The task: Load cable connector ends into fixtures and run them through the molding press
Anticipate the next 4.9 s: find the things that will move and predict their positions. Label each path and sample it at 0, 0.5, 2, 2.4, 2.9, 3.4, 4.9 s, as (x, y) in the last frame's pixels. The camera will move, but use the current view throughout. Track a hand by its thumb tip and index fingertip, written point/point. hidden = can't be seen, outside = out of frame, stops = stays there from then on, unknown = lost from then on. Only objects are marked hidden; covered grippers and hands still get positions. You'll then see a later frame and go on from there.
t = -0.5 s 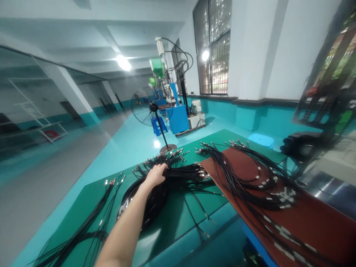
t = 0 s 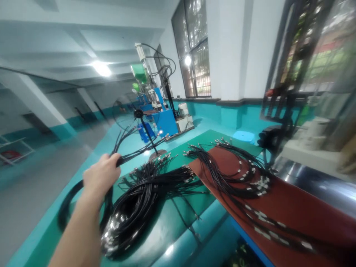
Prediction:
bundle of black cables with metal connectors: (111, 165) (273, 222) outside outside outside outside outside
left hand: (117, 165)/(123, 160) (277, 241)/(294, 255) unknown

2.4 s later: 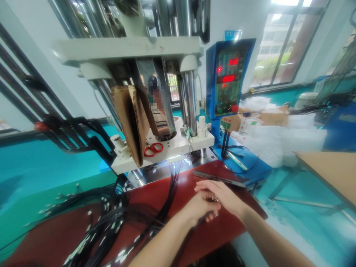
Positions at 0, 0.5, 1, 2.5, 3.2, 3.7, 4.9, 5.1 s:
bundle of black cables with metal connectors: (192, 215) (195, 218) (193, 219) (189, 227) (188, 225) (188, 221) (190, 219) (191, 220)
long metal fixture bar: (219, 179) (214, 178) (221, 186) (220, 188) stops
left hand: (222, 206)/(218, 206) (217, 198)/(218, 207) (220, 202)/(215, 206) (219, 203)/(217, 206) (223, 204)/(220, 207) (217, 195)/(215, 199) (211, 188)/(209, 194) (216, 193)/(212, 198)
right hand: (207, 181)/(199, 184) (225, 182)/(219, 174) (225, 195)/(224, 202) (225, 193)/(219, 187) stops

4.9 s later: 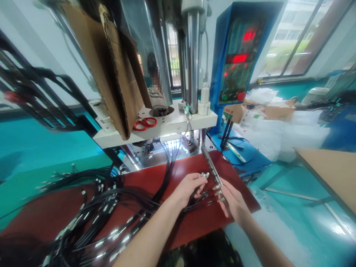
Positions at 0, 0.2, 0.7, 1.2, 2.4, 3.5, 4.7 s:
long metal fixture bar: (216, 178) (215, 178) (212, 179) (215, 179) (210, 180) stops
left hand: (207, 178)/(204, 184) (212, 183)/(208, 187) (210, 182)/(207, 184) (211, 180)/(206, 182) (206, 177)/(205, 182) (201, 172)/(199, 178) (196, 169)/(195, 173)

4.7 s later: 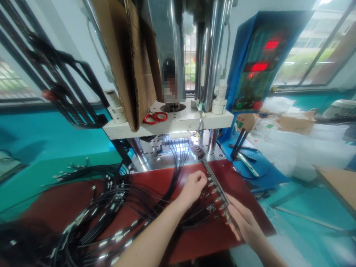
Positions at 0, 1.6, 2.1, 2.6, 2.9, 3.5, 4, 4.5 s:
bundle of black cables with metal connectors: (176, 177) (180, 162) (177, 158) (192, 166) (210, 179) (238, 211) (237, 209) (248, 228)
bundle of black cables with metal connectors: (194, 212) hidden hidden hidden hidden (209, 208) stops
long metal fixture bar: (178, 141) hidden hidden (185, 143) (195, 148) (249, 168) (229, 187) (226, 182)
translucent white plastic runner: hidden hidden hidden (185, 145) (203, 151) (248, 176) (251, 175) (288, 199)
left hand: (205, 178)/(204, 183) (182, 169)/(177, 161) (184, 165)/(179, 159) (192, 168)/(200, 170) (212, 167)/(223, 172) (266, 229)/(265, 240) (257, 217)/(260, 228) (282, 259)/(271, 258)

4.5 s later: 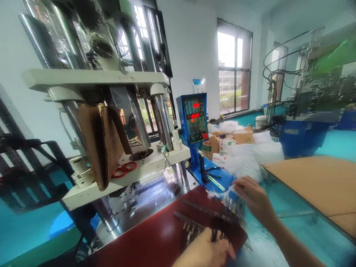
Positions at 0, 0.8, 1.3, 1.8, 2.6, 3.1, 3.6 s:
bundle of black cables with metal connectors: (214, 236) (93, 237) outside (53, 266) stops
bundle of black cables with metal connectors: (188, 239) (188, 239) (188, 239) (188, 239) outside (137, 230) (136, 209)
long metal fixture bar: (195, 224) (195, 224) (195, 224) (195, 224) (186, 209) hidden hidden
left hand: (232, 244)/(233, 253) (104, 221)/(116, 230) outside (46, 254)/(46, 249) outside (139, 236)/(138, 236) (139, 211)/(138, 213)
right hand: (237, 185)/(235, 187) outside unknown

